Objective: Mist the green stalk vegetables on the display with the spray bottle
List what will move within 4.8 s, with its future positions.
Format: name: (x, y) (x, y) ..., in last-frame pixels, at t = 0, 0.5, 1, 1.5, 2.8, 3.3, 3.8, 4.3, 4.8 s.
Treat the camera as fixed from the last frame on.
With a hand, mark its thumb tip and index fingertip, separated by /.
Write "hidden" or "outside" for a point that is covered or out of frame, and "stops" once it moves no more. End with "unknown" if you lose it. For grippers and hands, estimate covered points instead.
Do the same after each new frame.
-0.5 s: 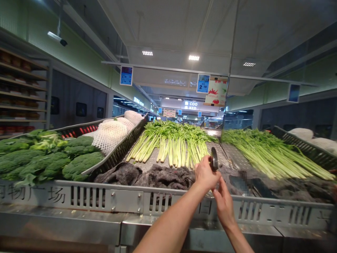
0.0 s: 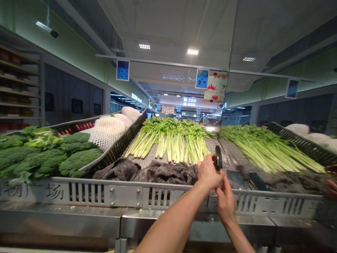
clear spray bottle with black trigger head: (216, 173) (218, 174) (211, 168) (199, 165) (201, 169) stops
left hand: (220, 171)/(217, 159) (221, 172)/(218, 159) (215, 166)/(210, 152) (203, 160)/(199, 148) (202, 184)/(196, 164) (205, 188)/(200, 170) (203, 188)/(200, 171) (202, 187)/(199, 169) (201, 187)/(198, 169)
right hand: (217, 186)/(223, 173) (218, 188)/(224, 174) (212, 181)/(218, 168) (200, 175)/(206, 162) (196, 158)/(197, 158) (201, 159)/(199, 156) stops

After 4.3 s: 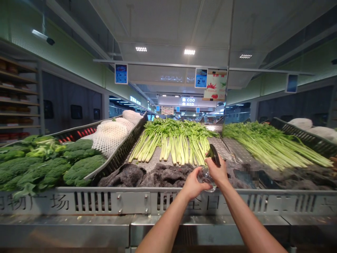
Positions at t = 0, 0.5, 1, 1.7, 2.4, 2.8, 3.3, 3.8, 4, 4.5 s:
clear spray bottle with black trigger head: (210, 171) (209, 171) (202, 169) (189, 167) (176, 166) (168, 169) (170, 164) (176, 160) (178, 161) (190, 163)
left hand: (212, 189)/(207, 170) (211, 189)/(206, 171) (204, 187)/(198, 169) (191, 184)/(185, 165) (177, 182)/(172, 165) (170, 185)/(165, 168) (172, 180)/(167, 162) (177, 176)/(173, 159) (180, 176)/(175, 160) (192, 177)/(184, 160)
right hand: (208, 159)/(207, 154) (208, 159)/(206, 155) (201, 157)/(199, 152) (189, 155)/(187, 150) (174, 153)/(173, 149) (165, 154)/(164, 153) (169, 150)/(167, 148) (174, 145)/(174, 144) (177, 147)/(176, 144) (188, 148)/(187, 145)

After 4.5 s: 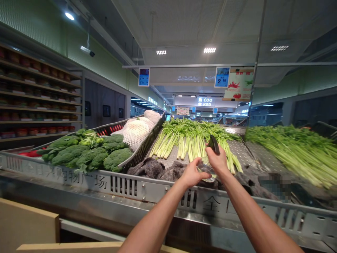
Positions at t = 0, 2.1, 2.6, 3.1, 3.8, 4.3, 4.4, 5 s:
clear spray bottle with black trigger head: (210, 162) (246, 174) (250, 170) (247, 169) (244, 171) (224, 171) (222, 171) (212, 163)
left hand: (211, 177)/(203, 160) (253, 196)/(240, 174) (255, 190)/(242, 168) (254, 189)/(239, 166) (249, 190)/(238, 171) (227, 188)/(220, 168) (224, 186)/(218, 168) (214, 176)/(207, 160)
right hand: (208, 148)/(206, 145) (244, 159)/(243, 159) (247, 154)/(245, 153) (245, 153)/(244, 154) (239, 155)/(239, 154) (223, 157)/(222, 154) (221, 156)/(220, 154) (211, 149)/(210, 148)

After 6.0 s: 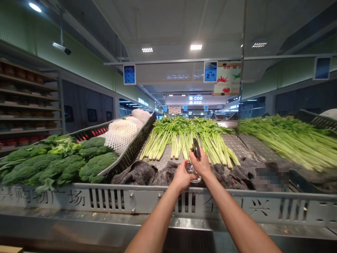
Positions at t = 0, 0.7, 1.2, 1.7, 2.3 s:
clear spray bottle with black trigger head: (194, 163) (196, 165) (203, 164) (226, 167) (226, 167)
left hand: (197, 178)/(192, 163) (198, 181)/(193, 164) (205, 179)/(198, 161) (230, 184)/(218, 164) (228, 184)/(219, 168)
right hand: (191, 153)/(191, 149) (192, 155)/(193, 150) (198, 151)/(200, 146) (224, 152)/(223, 151) (223, 151)/(223, 152)

